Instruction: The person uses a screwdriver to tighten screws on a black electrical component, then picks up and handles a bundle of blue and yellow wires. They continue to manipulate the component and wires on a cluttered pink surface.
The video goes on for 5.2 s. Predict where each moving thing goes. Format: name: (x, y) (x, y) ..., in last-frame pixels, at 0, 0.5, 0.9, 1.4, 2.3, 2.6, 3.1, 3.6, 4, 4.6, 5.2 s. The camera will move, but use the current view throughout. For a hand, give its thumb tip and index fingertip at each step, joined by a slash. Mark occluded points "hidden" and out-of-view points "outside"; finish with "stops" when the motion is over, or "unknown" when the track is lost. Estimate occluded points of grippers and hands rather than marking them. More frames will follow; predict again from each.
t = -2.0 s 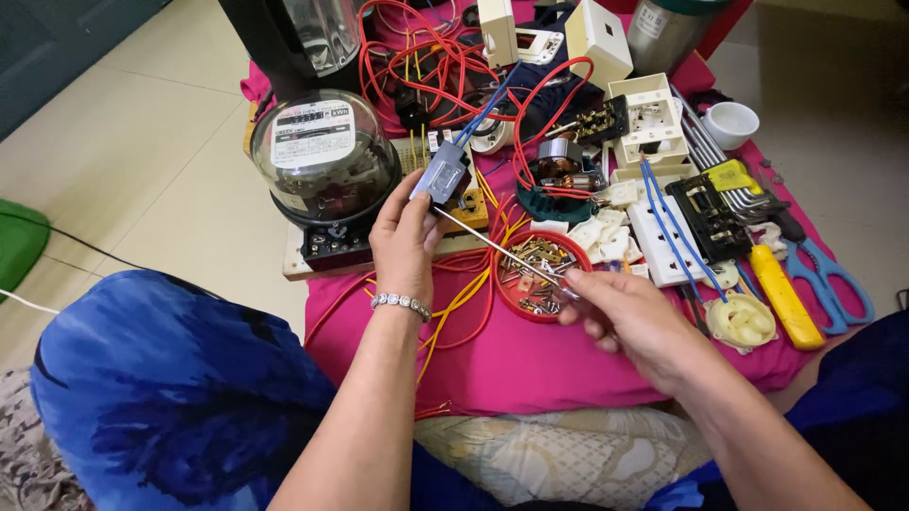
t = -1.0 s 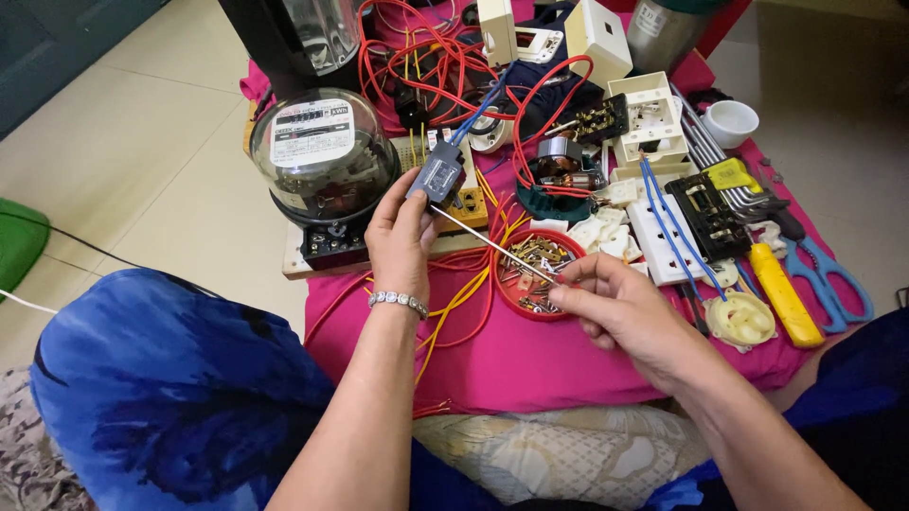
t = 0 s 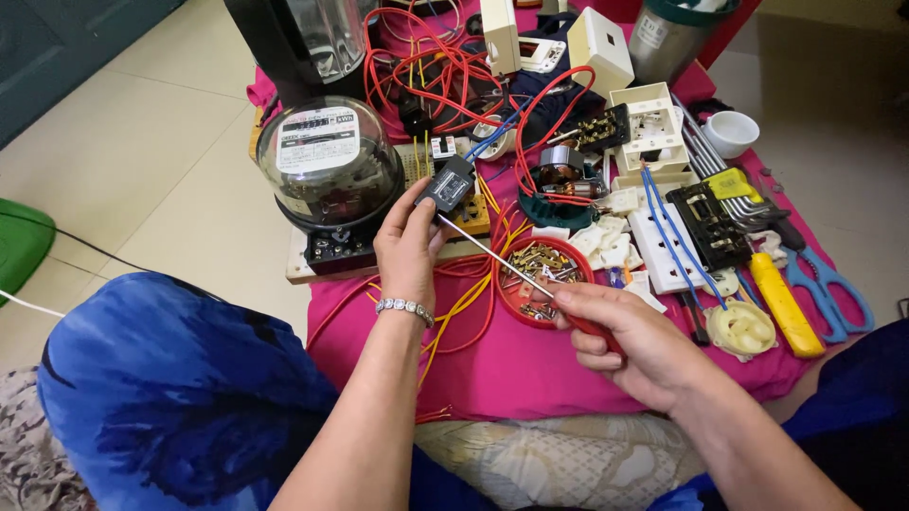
black electrical component: (447, 185) (435, 186) (437, 192) (440, 203) (437, 198) (438, 198) (433, 197) (435, 205) (440, 209) (441, 210) (434, 206)
red-handled screwdriver: (540, 288) (547, 277) (549, 263) (541, 268) (554, 261) (553, 270) (544, 276) (542, 284) (544, 284) (549, 274) (550, 276)
short blue wire: (498, 132) (474, 120) (458, 104) (477, 133) (496, 135) (494, 142) (491, 140) (494, 152) (501, 163) (501, 164) (490, 156)
short blue wire: (493, 131) (467, 108) (443, 97) (470, 115) (489, 130) (489, 135) (486, 135) (488, 151) (495, 159) (494, 162) (485, 155)
left hand: (430, 203)/(423, 181) (404, 192)/(410, 183) (413, 208)/(418, 183) (416, 183)/(426, 198) (458, 204)/(431, 178) (468, 216)/(436, 176) (456, 222)/(437, 177) (461, 224)/(437, 183) (466, 229)/(444, 191) (465, 228)/(442, 191) (461, 221)/(436, 185)
right hand: (561, 295)/(542, 292) (555, 309)/(555, 297) (561, 303)/(553, 277) (561, 301)/(550, 277) (577, 290)/(562, 269) (572, 281)/(548, 269) (574, 278)/(537, 273) (565, 290)/(529, 280) (568, 294)/(536, 279) (568, 310)/(549, 274) (562, 307)/(549, 266)

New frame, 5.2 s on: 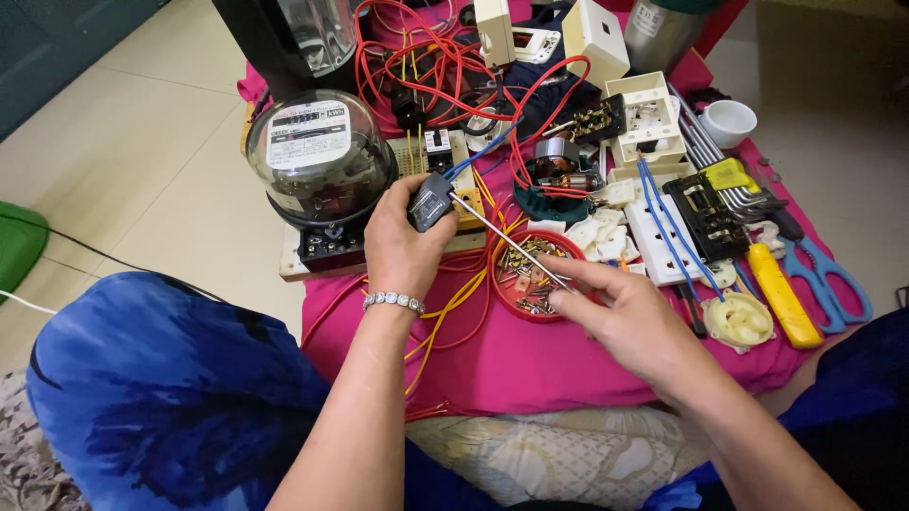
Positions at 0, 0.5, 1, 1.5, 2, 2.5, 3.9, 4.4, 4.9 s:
black electrical component: (429, 202) (429, 201) (431, 201) (442, 205) (476, 217) (509, 249) (433, 195) stops
red-handled screwdriver: (547, 271) (540, 271) (541, 275) (546, 277) (622, 213) (614, 230) (544, 252) (539, 258) (545, 260)
short blue wire: (484, 150) (483, 151) (488, 150) (501, 156) (542, 197) (582, 251) (670, 238) stops
short blue wire: (480, 149) (480, 150) (486, 148) (497, 154) (541, 191) (577, 240) (446, 123) (463, 129) (475, 132)
left hand: (456, 217)/(431, 180) (454, 217)/(429, 179) (457, 218)/(432, 179) (465, 221)/(442, 179) (499, 243)/(485, 191) (520, 278)/(527, 222) (458, 198)/(419, 174) (462, 208)/(428, 176) (469, 211)/(433, 175)
right hand: (558, 303)/(546, 262) (564, 284)/(551, 275) (561, 276)/(540, 276) (557, 297)/(542, 284) (605, 256)/(607, 241) (601, 268)/(604, 250) (575, 274)/(560, 258) (566, 284)/(552, 267) (566, 283)/(550, 271)

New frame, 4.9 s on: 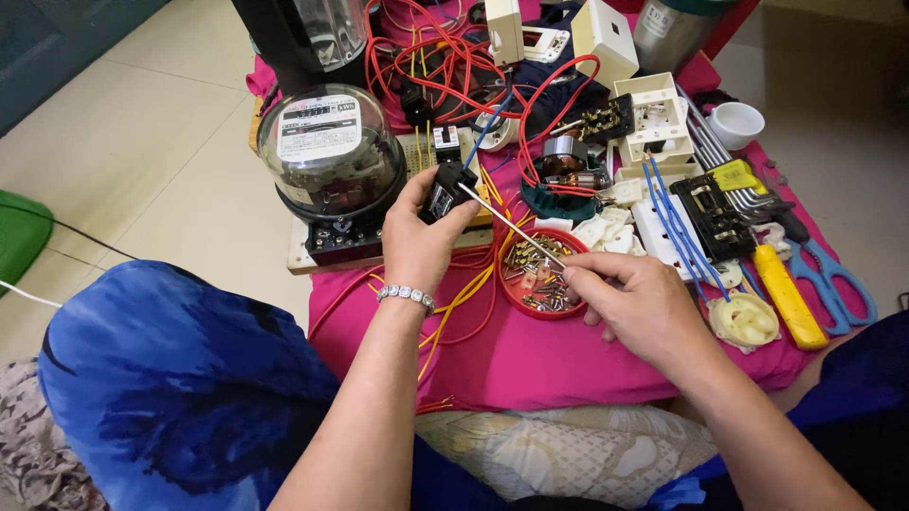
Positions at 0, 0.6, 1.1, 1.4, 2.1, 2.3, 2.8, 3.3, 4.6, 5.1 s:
black electrical component: (447, 192) (435, 190) (430, 187) (429, 187) (429, 186) (429, 186) (429, 186) (432, 187) (438, 189) (421, 199)
red-handled screwdriver: (554, 257) (551, 250) (541, 265) (537, 268) (529, 276) (531, 269) (535, 267) (532, 271) (537, 275) (549, 259)
short blue wire: (486, 128) (476, 124) (470, 122) (467, 119) (460, 119) (457, 119) (458, 119) (464, 121) (478, 127) (414, 121)
left hand: (478, 207)/(442, 170) (468, 206)/(434, 168) (460, 202)/(426, 158) (458, 201)/(424, 157) (458, 199)/(422, 158) (457, 201)/(422, 158) (458, 198)/(424, 158) (462, 201)/(429, 159) (459, 209)/(435, 165) (416, 180)/(430, 182)
right hand: (576, 280)/(559, 268) (575, 277)/(566, 259) (561, 287)/(563, 283) (556, 282)/(555, 286) (556, 279)/(547, 305) (551, 289)/(553, 291) (560, 275)/(556, 294) (563, 273)/(553, 300) (569, 287)/(530, 288) (581, 266)/(548, 269)

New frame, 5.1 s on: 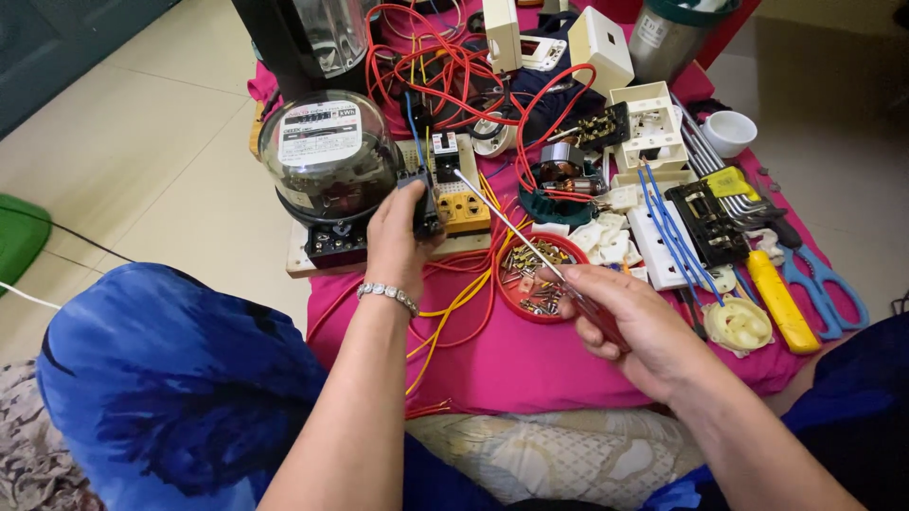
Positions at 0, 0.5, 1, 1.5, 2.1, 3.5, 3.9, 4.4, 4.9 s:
black electrical component: (419, 204) (433, 201) (430, 195) (432, 192) (438, 195) (436, 199) (447, 203) (460, 210) (466, 216)
red-handled screwdriver: (545, 264) (540, 266) (541, 269) (535, 273) (543, 270) (542, 277) (545, 281) (550, 301) (553, 307)
short blue wire: (412, 128) (440, 129) (457, 127) (469, 126) (476, 130) (480, 145) (497, 155) (517, 176) (527, 186)
left hand: (414, 185)/(428, 187) (462, 203)/(429, 182) (460, 209)/(427, 170) (463, 208)/(433, 162) (468, 212)/(439, 167) (462, 221)/(431, 177) (471, 225)/(448, 178) (481, 235)/(464, 183) (487, 244)/(473, 190)
right hand: (576, 271)/(544, 274) (568, 270)/(545, 268) (564, 272)/(537, 275) (567, 274)/(545, 293) (565, 278)/(545, 272) (557, 306)/(551, 285) (556, 308)/(546, 300) (560, 308)/(551, 314) (549, 322)/(558, 311)

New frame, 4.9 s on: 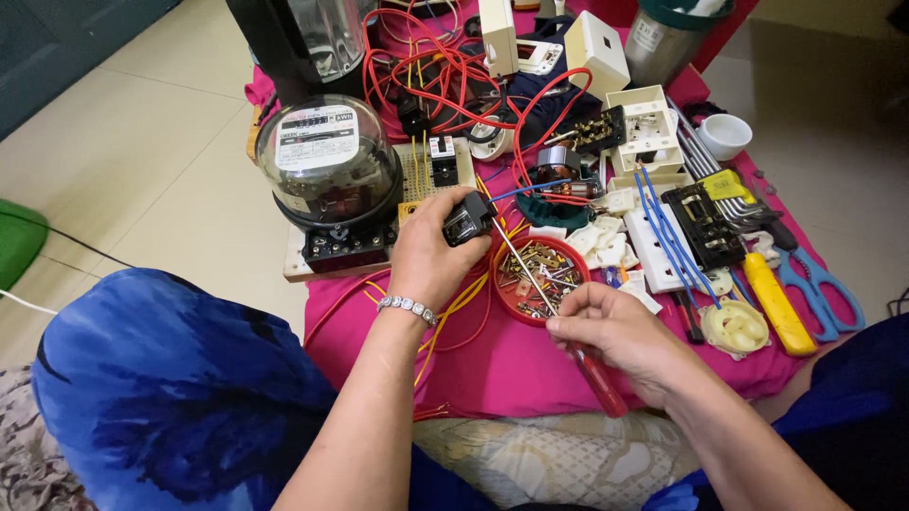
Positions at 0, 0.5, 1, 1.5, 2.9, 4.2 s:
black electrical component: (467, 219) (483, 228) (517, 262) (491, 233) (453, 204) (436, 193)
red-handled screwdriver: (554, 309) (603, 253) (613, 266) (710, 234) (557, 276) (547, 278)
short blue wire: (528, 189) (541, 215) (570, 271) (675, 242) (686, 244) (686, 244)
left hand: (489, 247)/(475, 192) (499, 257)/(494, 203) (524, 291)/(540, 236) (503, 259)/(491, 209) (477, 225)/(447, 185) (459, 219)/(428, 171)
right hand: (550, 325)/(559, 313) (581, 285)/(580, 262) (592, 291)/(593, 282) (681, 251)/(694, 255) (577, 301)/(564, 284) (554, 304)/(561, 295)

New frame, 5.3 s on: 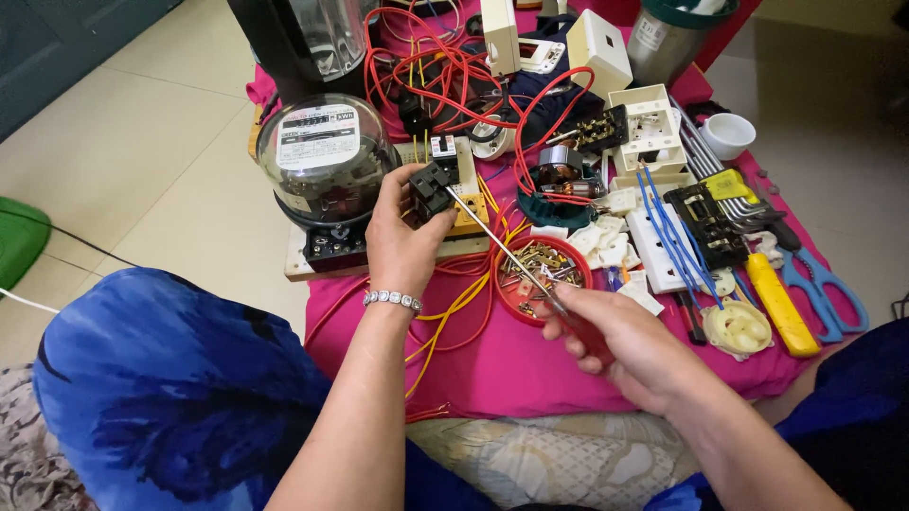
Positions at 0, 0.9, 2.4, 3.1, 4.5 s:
black electrical component: (430, 192) (431, 193) (436, 196) (438, 193) (533, 256)
red-handled screwdriver: (533, 280) (538, 279) (538, 279) (539, 280) (593, 266)
left hand: (455, 217)/(425, 168) (455, 219)/(425, 171) (453, 228)/(434, 177) (456, 226)/(433, 176) (530, 239)/(516, 221)
right hand: (560, 283)/(548, 306) (561, 279)/(549, 307) (566, 293)/(533, 272) (569, 286)/(533, 270) (552, 278)/(560, 263)

